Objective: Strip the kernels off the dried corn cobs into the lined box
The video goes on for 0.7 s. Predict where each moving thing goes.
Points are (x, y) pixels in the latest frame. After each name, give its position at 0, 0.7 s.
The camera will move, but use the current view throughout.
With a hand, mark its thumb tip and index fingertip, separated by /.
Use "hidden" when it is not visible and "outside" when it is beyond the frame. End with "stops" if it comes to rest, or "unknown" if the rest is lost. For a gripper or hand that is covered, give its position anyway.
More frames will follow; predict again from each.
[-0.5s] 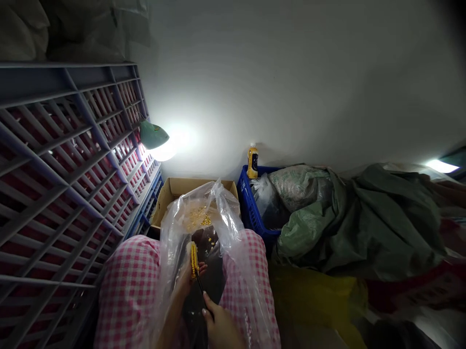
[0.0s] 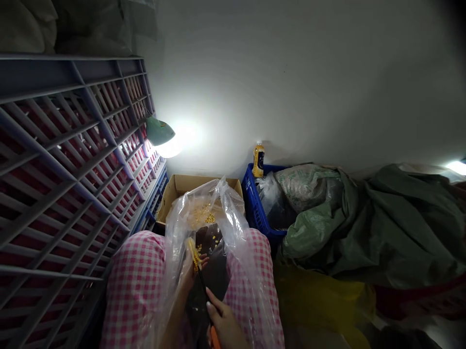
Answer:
right hand: (202, 299)/(201, 289) (210, 286)/(197, 292)

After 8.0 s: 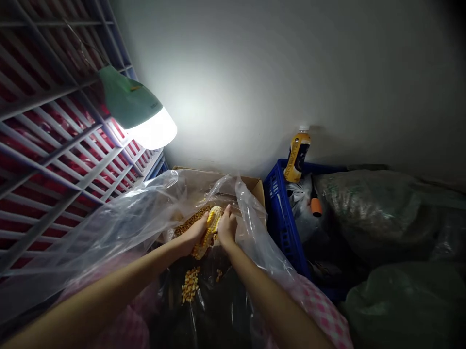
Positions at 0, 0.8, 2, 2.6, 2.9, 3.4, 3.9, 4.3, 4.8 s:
dried corn cob: (208, 232) (207, 200) (215, 228) (219, 227) (216, 230) (217, 230) (219, 230) (226, 219) (225, 221)
right hand: (229, 203)/(214, 212) (216, 197)/(211, 200) (222, 188)/(220, 205) (215, 192)/(221, 203) (222, 192)/(224, 208) (221, 193)/(226, 209) (223, 190)/(221, 206) (237, 182)/(233, 197) (236, 183)/(232, 197)

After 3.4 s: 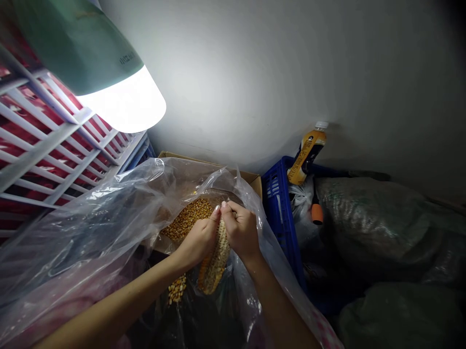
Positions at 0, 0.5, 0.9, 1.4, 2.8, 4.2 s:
dried corn cob: (216, 252) (219, 253) (229, 238) (228, 241) (239, 229) (250, 220)
left hand: (224, 207)/(220, 235) (228, 212)/(224, 231) (226, 214)/(223, 237) (227, 219)/(211, 245) (223, 216)/(221, 239) (234, 227)/(229, 235)
right hand: (224, 203)/(229, 223) (227, 201)/(224, 221) (246, 191)/(239, 209) (245, 193)/(238, 209) (265, 188)/(255, 202) (280, 187)/(268, 195)

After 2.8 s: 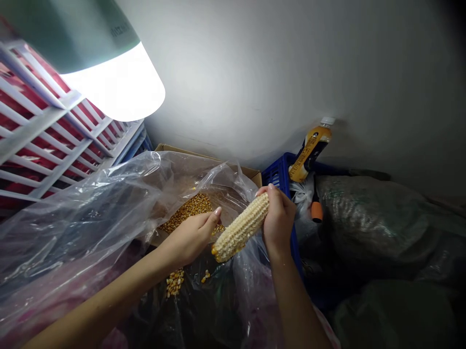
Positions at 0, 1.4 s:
dried corn cob: (241, 228) (251, 218)
left hand: (224, 214)/(221, 237) (235, 225)/(229, 233)
right hand: (269, 185)/(258, 200) (283, 185)/(270, 193)

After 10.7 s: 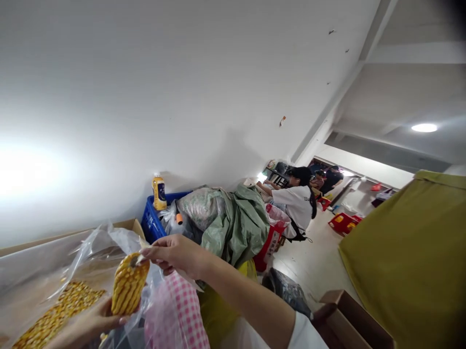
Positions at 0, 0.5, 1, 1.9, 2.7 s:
dried corn cob: (129, 285) (146, 289) (137, 295) (130, 310) (113, 279)
pale corn husk strip: (186, 278) (194, 232) (196, 243) (201, 272) (186, 285)
right hand: (136, 255)/(150, 262) (172, 254)/(181, 252) (171, 251)/(177, 256) (160, 259)/(179, 269) (153, 256)/(157, 274)

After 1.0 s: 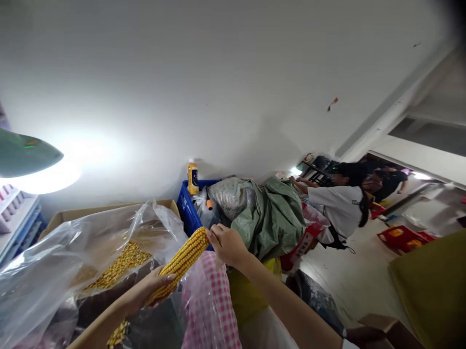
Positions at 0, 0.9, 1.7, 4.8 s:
dried corn cob: (178, 265) (174, 277) (160, 246) (140, 232)
pale corn husk strip: (232, 230) (239, 260) (222, 267) hidden
left hand: (177, 274)/(175, 278) (161, 279)/(165, 306) (160, 248)/(172, 252) (153, 242)/(152, 238)
right hand: (208, 232)/(212, 238) (200, 239)/(216, 251) (192, 234)/(195, 250) (142, 221)/(151, 218)

